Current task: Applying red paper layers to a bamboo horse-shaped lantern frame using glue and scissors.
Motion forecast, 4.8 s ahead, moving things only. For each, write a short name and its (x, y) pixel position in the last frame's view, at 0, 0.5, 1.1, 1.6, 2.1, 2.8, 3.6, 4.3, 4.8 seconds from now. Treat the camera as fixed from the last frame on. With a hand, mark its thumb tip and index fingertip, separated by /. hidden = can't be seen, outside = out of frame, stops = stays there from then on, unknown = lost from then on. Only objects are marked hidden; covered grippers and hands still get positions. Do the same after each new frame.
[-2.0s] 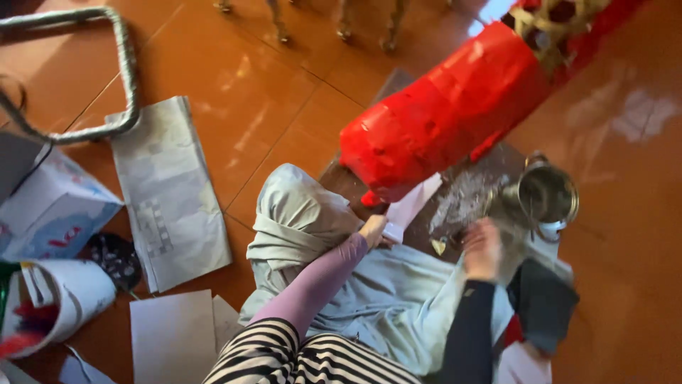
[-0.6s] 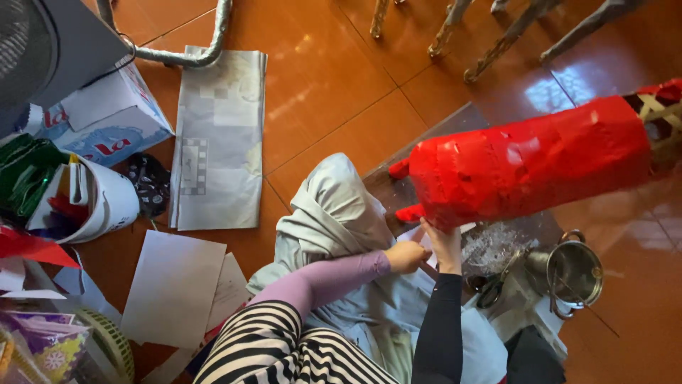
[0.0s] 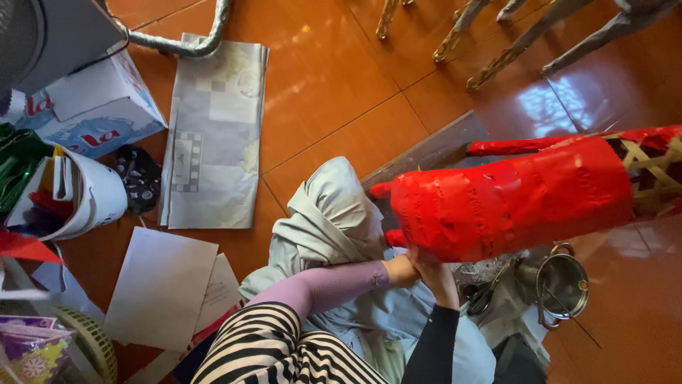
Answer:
long red paper strip with white back: (449, 272) (485, 276) (531, 322) outside outside outside outside (656, 224) (669, 235)
left hand: (421, 276)/(428, 273) (465, 289)/(472, 281) (498, 325)/(506, 322) (546, 207)/(556, 212) (598, 126)/(594, 139) (574, 157)/(557, 168) (635, 139)/(608, 160) (601, 142)/(588, 153) (613, 150)/(629, 147)
right hand: (411, 254)/(411, 245) (460, 276)/(461, 269) (506, 289)/(511, 271) (605, 306)/(593, 296) (657, 305)/(646, 290) (664, 300)/(628, 277) (672, 284)/(651, 268) (637, 259)/(611, 263) (636, 257)/(611, 257)

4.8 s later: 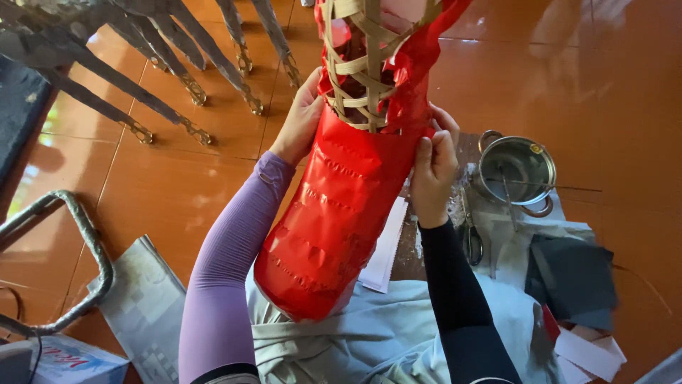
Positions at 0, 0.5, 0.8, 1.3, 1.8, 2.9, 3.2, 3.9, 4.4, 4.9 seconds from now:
red paper-covered bamboo horse: (362, 149) (361, 156) (356, 160) (358, 158) (416, 146) (238, 186) (208, 180) (219, 171) stops
long red paper strip with white back: (364, 145) (365, 154) (363, 155) (352, 130) (352, 130) hidden hidden hidden hidden hidden
left hand: (334, 84)/(347, 65) (330, 98)/(346, 83) (333, 101)/(352, 99) (303, 128)/(303, 114) (329, 246)/(334, 231) (250, 262)/(248, 248) (228, 282)/(223, 269) (377, 236)/(375, 235) (343, 240)/(339, 230) (350, 233)/(345, 226)
right hand: (426, 135)/(421, 145) (419, 169)/(431, 125) (420, 173)/(436, 128) (415, 187)/(421, 164) (331, 269)/(327, 254) (284, 287)/(275, 268) (316, 289)/(310, 255) (404, 298)/(399, 288) (531, 295)/(531, 296) (562, 303)/(582, 299)

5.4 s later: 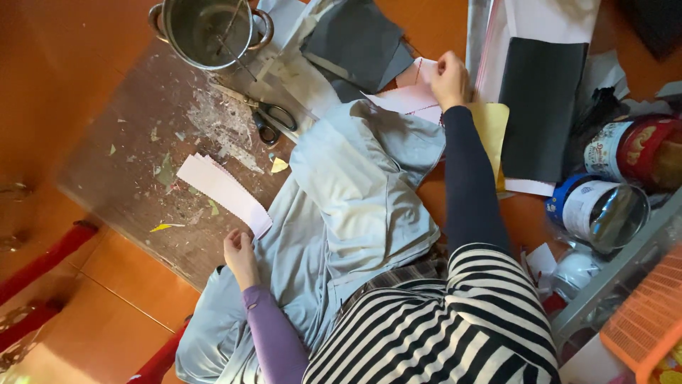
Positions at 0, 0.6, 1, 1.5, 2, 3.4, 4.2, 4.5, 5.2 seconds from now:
folded red and white paper strip: hidden (443, 86) (466, 54) (223, 225) (230, 222) (227, 240) (208, 239) (211, 233) (233, 208)
left hand: (243, 232)/(237, 228) (244, 228)/(242, 225) (236, 224)/(236, 220) (205, 221)/(223, 194) (227, 224)/(224, 201) (192, 215)/(191, 188) (181, 227)/(184, 197) (186, 217)/(195, 187) (200, 176)/(210, 150)
right hand: (434, 64)/(439, 64) (452, 73)/(453, 71) (493, 44)/(497, 31) (250, 262)/(240, 265) (188, 234)/(167, 230) (266, 267)/(258, 269) (250, 255)/(239, 263) (250, 257)/(239, 264) (246, 232)/(239, 234)

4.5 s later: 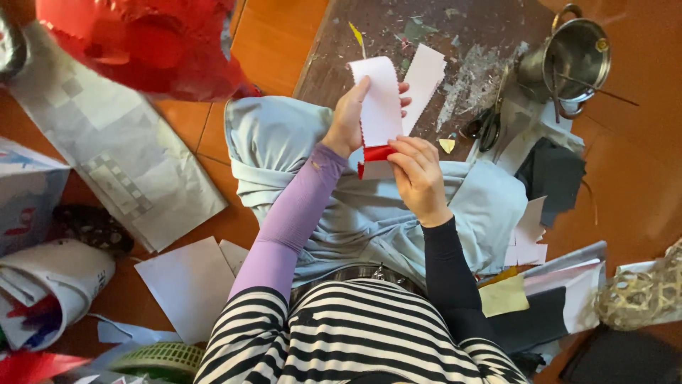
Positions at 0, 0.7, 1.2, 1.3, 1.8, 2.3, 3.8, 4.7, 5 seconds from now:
folded red and white paper strip: (379, 112) (395, 122) (410, 136) (409, 132) (419, 140) stops
left hand: (365, 75)/(398, 80) (405, 82)/(422, 85) (417, 114)/(431, 93) (416, 121)/(439, 104) (427, 127)/(441, 114) (428, 122)/(437, 109) (424, 122)/(430, 111) (424, 126)/(431, 113) (426, 128)/(432, 116)
right hand: (393, 162)/(393, 157) (409, 150)/(409, 146) (444, 139)/(443, 136) (446, 136)/(445, 133) (452, 133)/(454, 128) (454, 128)/(460, 122) (446, 135)/(448, 131) (450, 134)/(451, 130) (453, 133)/(455, 130)

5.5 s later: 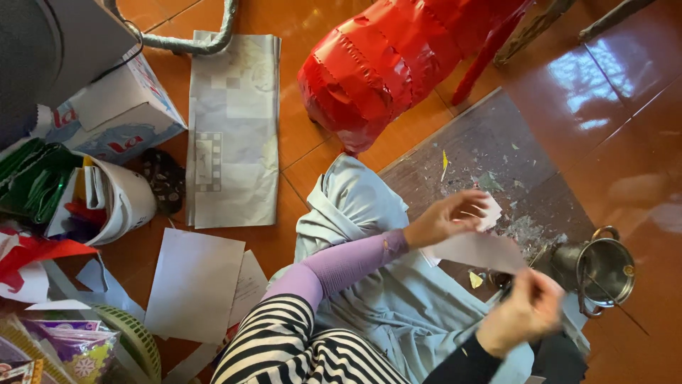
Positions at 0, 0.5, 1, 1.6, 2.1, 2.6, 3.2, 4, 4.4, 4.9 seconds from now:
folded red and white paper strip: (477, 251) (463, 242) (440, 244) (449, 234) (459, 233) (439, 217) (429, 226) (439, 249) (432, 252) (436, 256)
black-handled pinking scissors: hidden (517, 281) (517, 281) (517, 281) (517, 281) (517, 265) (518, 273) (487, 302) (470, 298) (503, 291)
left hand: (475, 221)/(485, 206) (472, 221)/(481, 249) (447, 197)/(467, 205) (459, 204)/(474, 197) (462, 216)/(477, 209) (447, 193)/(457, 189) (434, 207)/(444, 201) (447, 243)/(465, 232) (441, 253)/(455, 248) (444, 257)/(456, 253)
right hand: (520, 269)/(526, 271) (456, 266)/(458, 264) (441, 335)/(434, 335) (466, 263)/(466, 262) (481, 223)/(501, 217) (478, 261)/(495, 259) (495, 275)/(497, 263) (487, 341)/(446, 289) (451, 321)/(433, 291) (460, 299)/(465, 290)

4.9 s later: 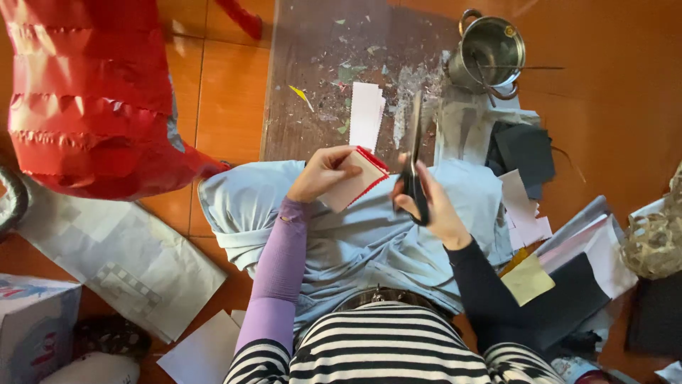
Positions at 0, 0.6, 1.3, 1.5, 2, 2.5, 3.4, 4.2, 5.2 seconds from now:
folded red and white paper strip: (355, 179) (348, 134) (327, 158) (338, 169) (349, 196) (350, 182) (355, 153) (385, 139) (385, 139)
black-handled pinking scissors: (413, 171) (361, 173) (382, 204) (385, 213) (398, 228) (393, 213) (426, 131) stops
thin glue stick: (485, 83) (485, 83) (485, 83) (485, 83) (485, 83) (485, 83) (485, 83) (445, 101) (328, 155)
short red and white paper piece: hidden hidden hidden hidden hidden hidden hidden (369, 139) (319, 135)
left hand: (360, 174)/(367, 159) (313, 142)/(336, 151) (319, 144)/(335, 143) (329, 158)/(346, 159) (349, 197)/(363, 184) (349, 182)/(359, 173) (358, 151)/(365, 155) (352, 161)/(352, 162) (328, 153)/(333, 153)
right hand: (394, 204)/(397, 185) (351, 179)/(356, 158) (376, 239)/(364, 192) (404, 242)/(365, 203) (444, 238)/(376, 216) (418, 233)/(374, 215) (376, 147)/(375, 132) (444, 129)/(447, 119) (360, 185)/(349, 169)

